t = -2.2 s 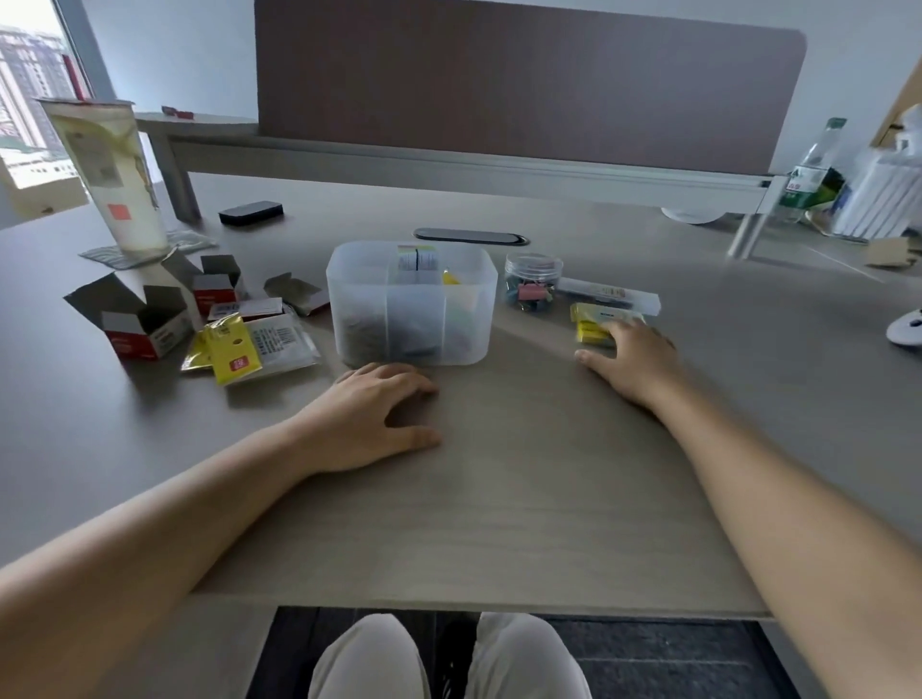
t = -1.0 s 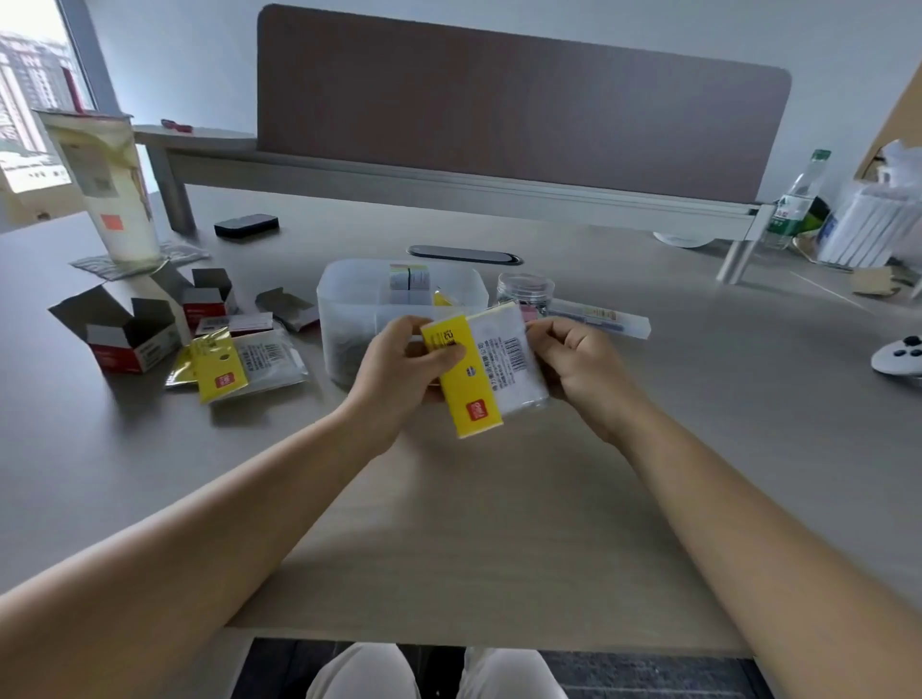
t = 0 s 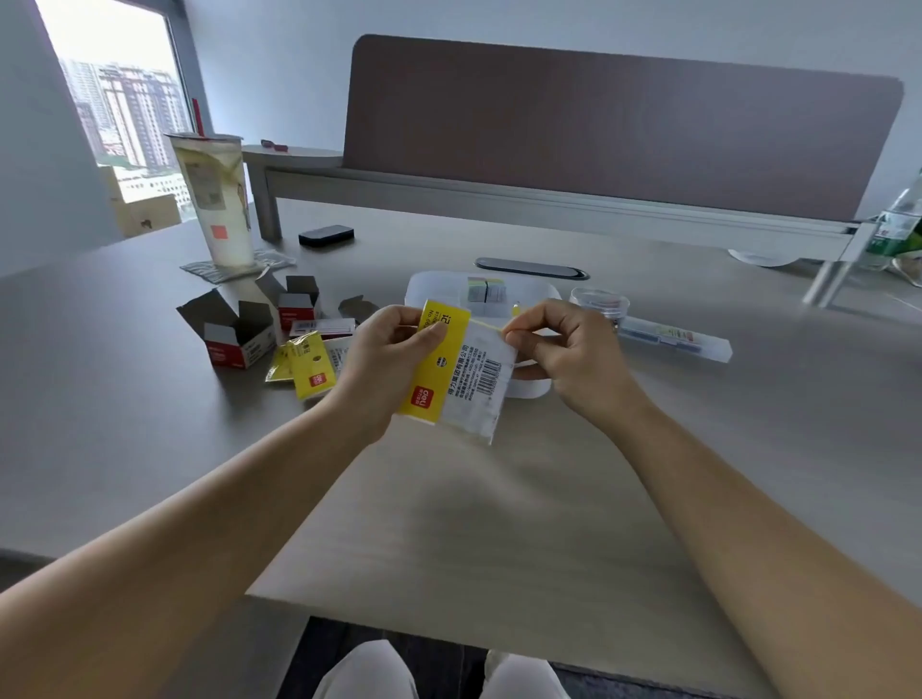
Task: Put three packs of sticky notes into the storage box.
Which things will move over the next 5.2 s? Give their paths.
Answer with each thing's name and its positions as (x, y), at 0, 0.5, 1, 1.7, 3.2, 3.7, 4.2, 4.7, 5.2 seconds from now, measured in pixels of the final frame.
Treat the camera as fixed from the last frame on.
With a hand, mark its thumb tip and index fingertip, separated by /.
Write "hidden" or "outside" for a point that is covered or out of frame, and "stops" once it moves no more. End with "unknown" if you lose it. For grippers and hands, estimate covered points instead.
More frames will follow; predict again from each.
sticky note packet with yellow header: (458, 369) (435, 337) (432, 331) (428, 277) (432, 244) (394, 257) stops
yellow sticky note pad: hidden hidden hidden hidden hidden (492, 217) (489, 252) (478, 257) (483, 279)
left hand: (442, 315)/(442, 317) (413, 281)/(412, 283) (407, 277)/(409, 279) (394, 229)/(400, 228) (399, 204)/(408, 203) (364, 220)/(366, 220) (359, 220)/(358, 220) (355, 221)/(356, 221) (363, 223)/(365, 224)
right hand: (506, 333)/(505, 335) (478, 312)/(490, 315) (477, 327)/(508, 301) (495, 262)/(481, 258) (468, 222)/(477, 221) (521, 205)/(524, 204) (493, 217)/(495, 221) (484, 222)/(487, 222) (475, 262)/(478, 262)

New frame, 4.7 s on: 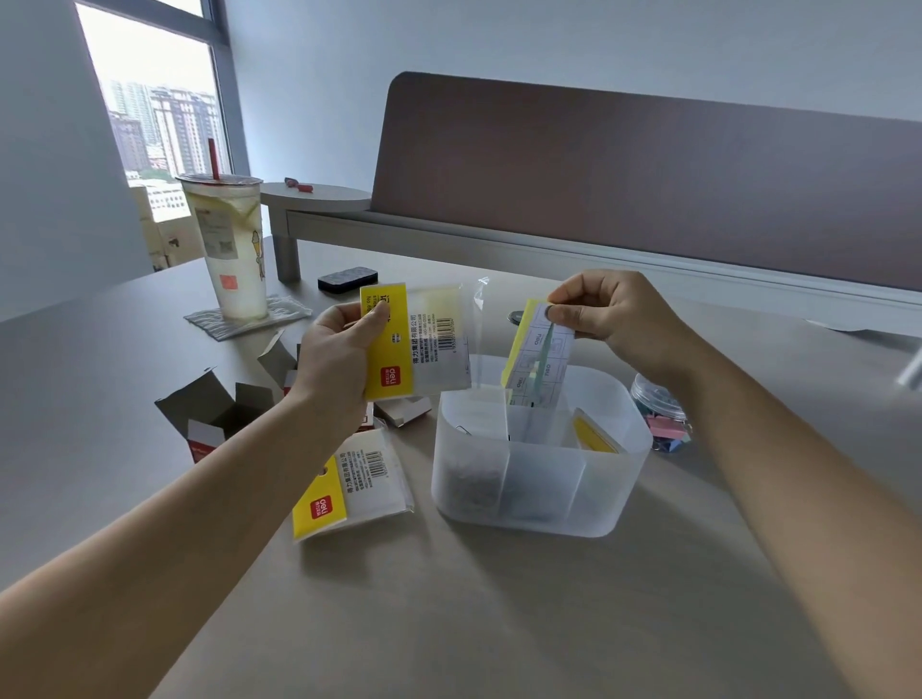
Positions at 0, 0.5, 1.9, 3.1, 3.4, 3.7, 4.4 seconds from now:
sticky note packet with yellow header: (418, 340) (424, 342) (456, 317) (423, 333) (421, 334) (418, 336) (356, 408)
yellow sticky note pad: (537, 360) (537, 380) (530, 389) stops
pink sticky note pad: hidden hidden (508, 314) (547, 367) (548, 359) (545, 375) (541, 416)
left hand: (381, 298)/(383, 299) (391, 300)/(393, 304) (416, 285)/(411, 289) (386, 299)/(380, 301) (385, 301)/(379, 303) (382, 303)/(376, 307) (322, 367)/(301, 350)
right hand: (542, 306)/(547, 310) (525, 351)/(529, 350) (503, 320)/(515, 327) (559, 314)/(549, 327) (561, 307)/(551, 320) (547, 332)/(541, 339) (567, 471)/(570, 389)

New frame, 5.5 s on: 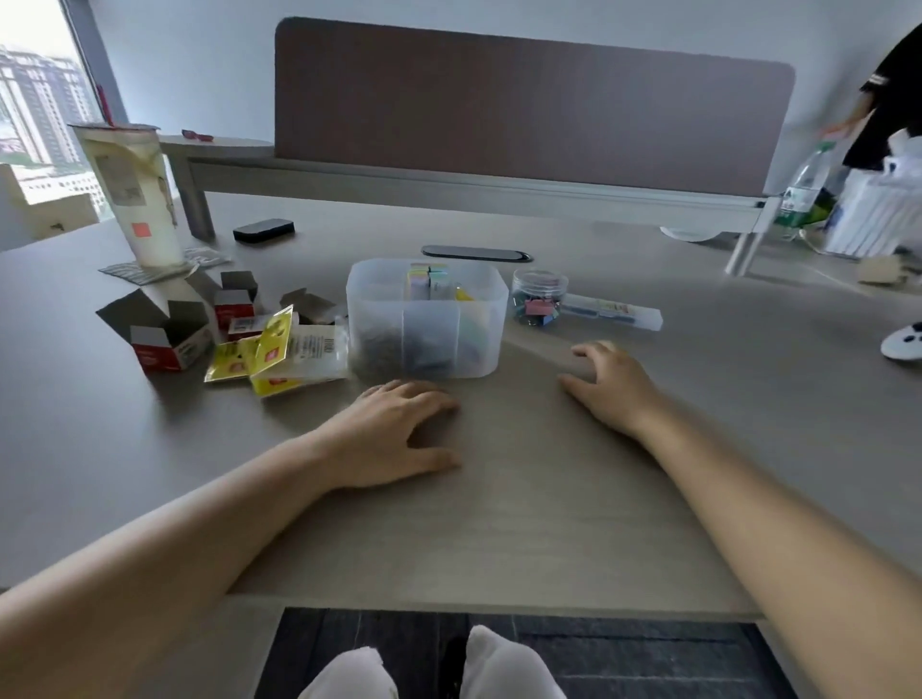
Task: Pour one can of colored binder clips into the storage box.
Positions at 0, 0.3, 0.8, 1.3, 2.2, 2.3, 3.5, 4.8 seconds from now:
clear plastic jar: (539, 300) (539, 300) (554, 322) (507, 361) (470, 370) (465, 368) (422, 380) (462, 200)
clear round jar lid: (540, 280) (540, 280) (557, 300) (524, 340) (481, 339) (481, 340) (531, 391) (523, 414)
colored binder clips: (537, 308) (537, 308) (549, 334) (498, 373) (469, 385) (464, 381) (423, 389) (464, 200)
left hand: (466, 448)/(469, 383) (461, 448)/(469, 377) (463, 448)/(470, 380) (528, 420)/(488, 340) (483, 414)/(484, 371) (482, 411)/(479, 359) (430, 424)/(425, 345) (455, 189)/(454, 175)
right hand: (557, 373)/(569, 343) (531, 321)/(553, 268) (536, 324)/(571, 297) (500, 370)/(536, 309) (476, 365)/(464, 318) (476, 373)/(460, 317) (506, 422)/(510, 353) (488, 200)/(482, 190)

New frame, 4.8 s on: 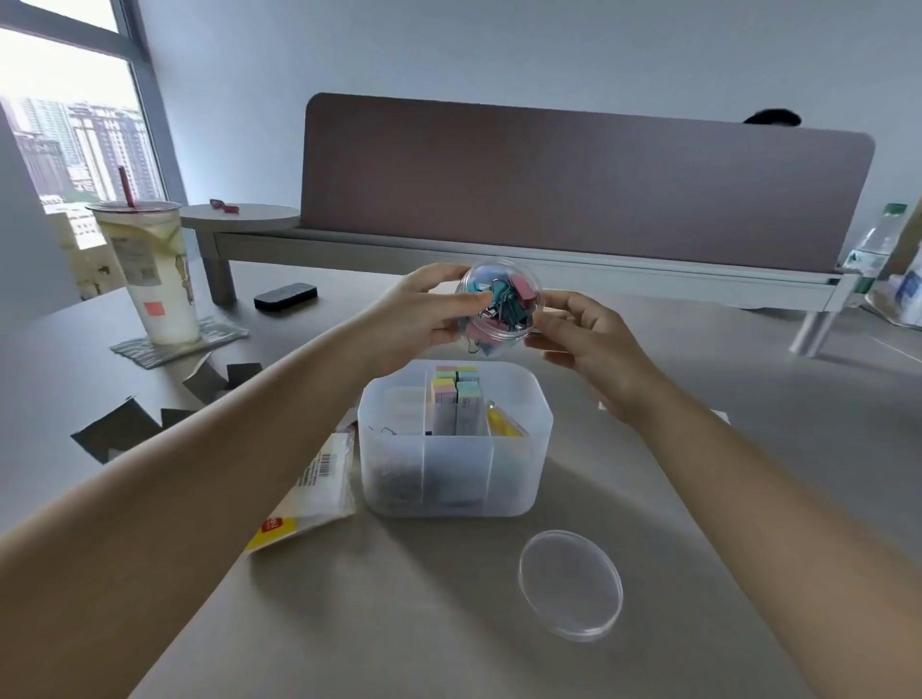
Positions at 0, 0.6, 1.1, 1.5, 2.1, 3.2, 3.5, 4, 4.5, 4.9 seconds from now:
clear plastic jar: (497, 306) (498, 321) (501, 323) (506, 323) (505, 317) (498, 314) (497, 315) (501, 315) stops
colored binder clips: (500, 304) (501, 323) (507, 329) (513, 336) (514, 347) (507, 360) (507, 381) (509, 390) (509, 394) (510, 398)
left hand: (490, 294)/(488, 275) (490, 321)/(490, 283) (490, 339)/(495, 281) (499, 346)/(503, 278) (500, 339)/(505, 274) (493, 345)/(488, 270) (488, 350)/(485, 287) (491, 351)/(488, 279) (491, 349)/(489, 279) (495, 355)/(488, 297)
right hand: (529, 306)/(521, 293) (510, 341)/(512, 310) (502, 365)/(515, 313) (504, 365)/(524, 313) (501, 358)/(525, 307) (500, 370)/(519, 317) (504, 361)/(518, 312) (516, 338)/(525, 306) (524, 329)/(524, 307) (528, 335)/(529, 308)

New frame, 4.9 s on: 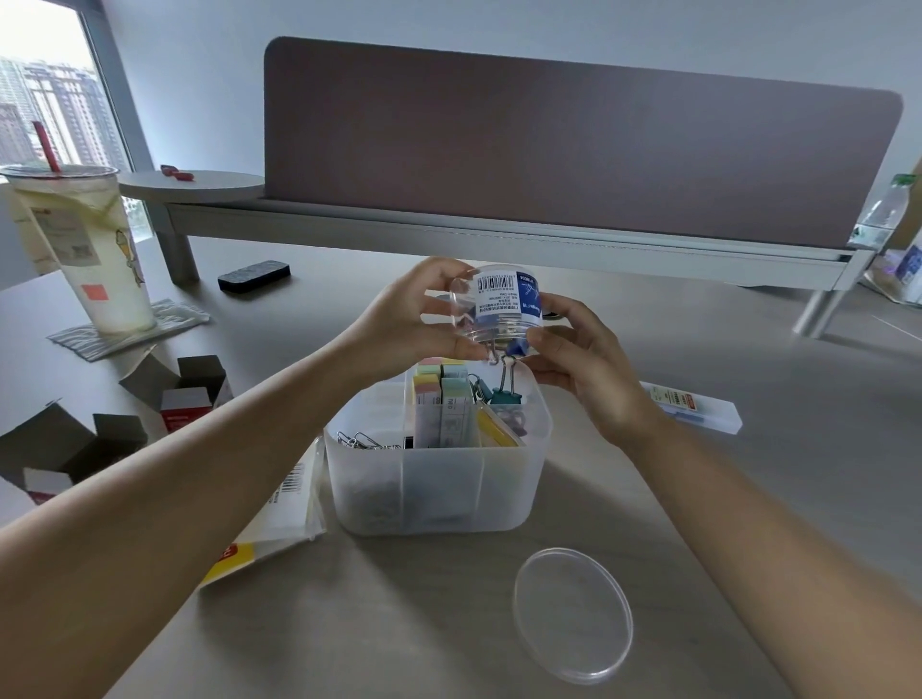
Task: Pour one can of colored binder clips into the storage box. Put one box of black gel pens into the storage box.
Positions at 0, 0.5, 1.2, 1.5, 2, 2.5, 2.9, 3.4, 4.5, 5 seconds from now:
clear plastic jar: (497, 306) (498, 298) (461, 287) (373, 289) (265, 373) (134, 529) (48, 601) outside stops
clear round jar lid: (572, 614) (572, 614) (572, 614) (572, 614) (572, 614) (544, 607) (438, 613) (415, 613) (447, 595) (425, 606)
translucent case of black gel pens: (687, 405) (687, 405) (687, 405) (687, 405) (687, 405) (687, 405) (687, 405) (687, 405) (661, 411) (656, 543)
left hand: (486, 347)/(477, 279) (481, 336)/(468, 272) (458, 293)/(429, 268) (366, 262)/(350, 273) (260, 330)/(272, 354) (164, 419)/(156, 494) (165, 501)/(150, 513) outside/(296, 516) (517, 691)/(515, 535) (481, 645)/(466, 554)
right hand: (524, 323)/(525, 292) (525, 306)/(527, 285) (497, 336)/(494, 318) (468, 372)/(474, 347) (516, 399)/(525, 367) (488, 658)/(512, 512) (385, 664)/(423, 519) (476, 646)/(489, 544) (640, 436)/(671, 402) (692, 584)/(680, 541)

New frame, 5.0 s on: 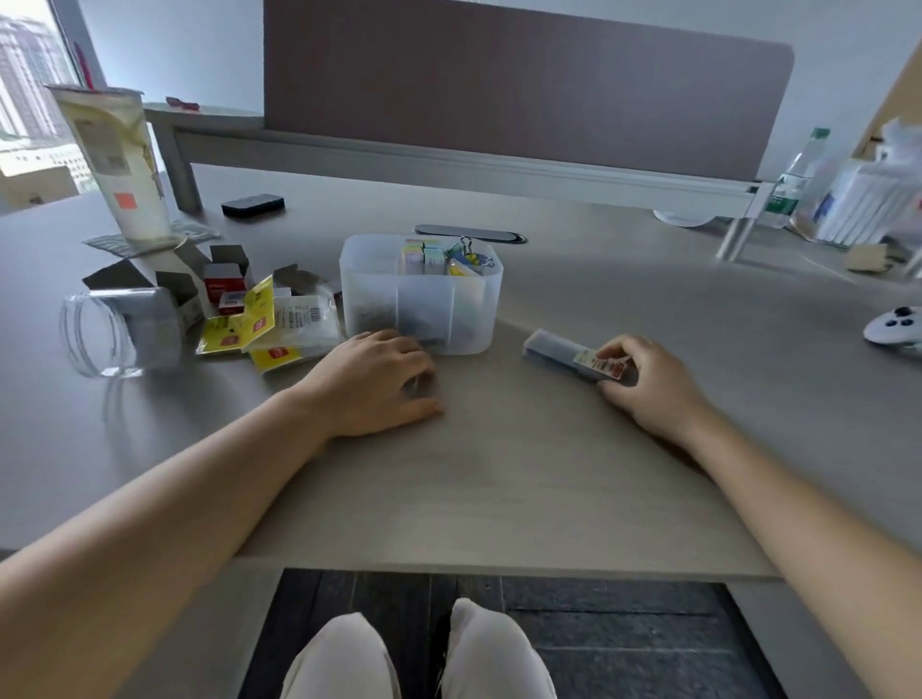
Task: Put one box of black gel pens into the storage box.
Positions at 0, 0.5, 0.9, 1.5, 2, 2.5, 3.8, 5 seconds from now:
clear round jar lid: (415, 383) (346, 377) (275, 371) stops
translucent case of black gel pens: (576, 357) (444, 369) (435, 355) (423, 344) (419, 350) (419, 355) (457, 363) (453, 351)
left hand: (453, 400)/(443, 362) (417, 401)/(403, 322) (418, 368)/(407, 312) (403, 347)/(402, 319) (408, 354)/(406, 325) (406, 356)/(405, 331) (417, 377)/(406, 272) (407, 375)/(407, 280)
right hand: (598, 381)/(593, 357) (477, 396)/(464, 359) (448, 380)/(447, 352) (433, 364)/(433, 345) (440, 361)/(448, 362) (440, 362)/(449, 368) (481, 313)/(502, 304) (444, 388)/(450, 367)

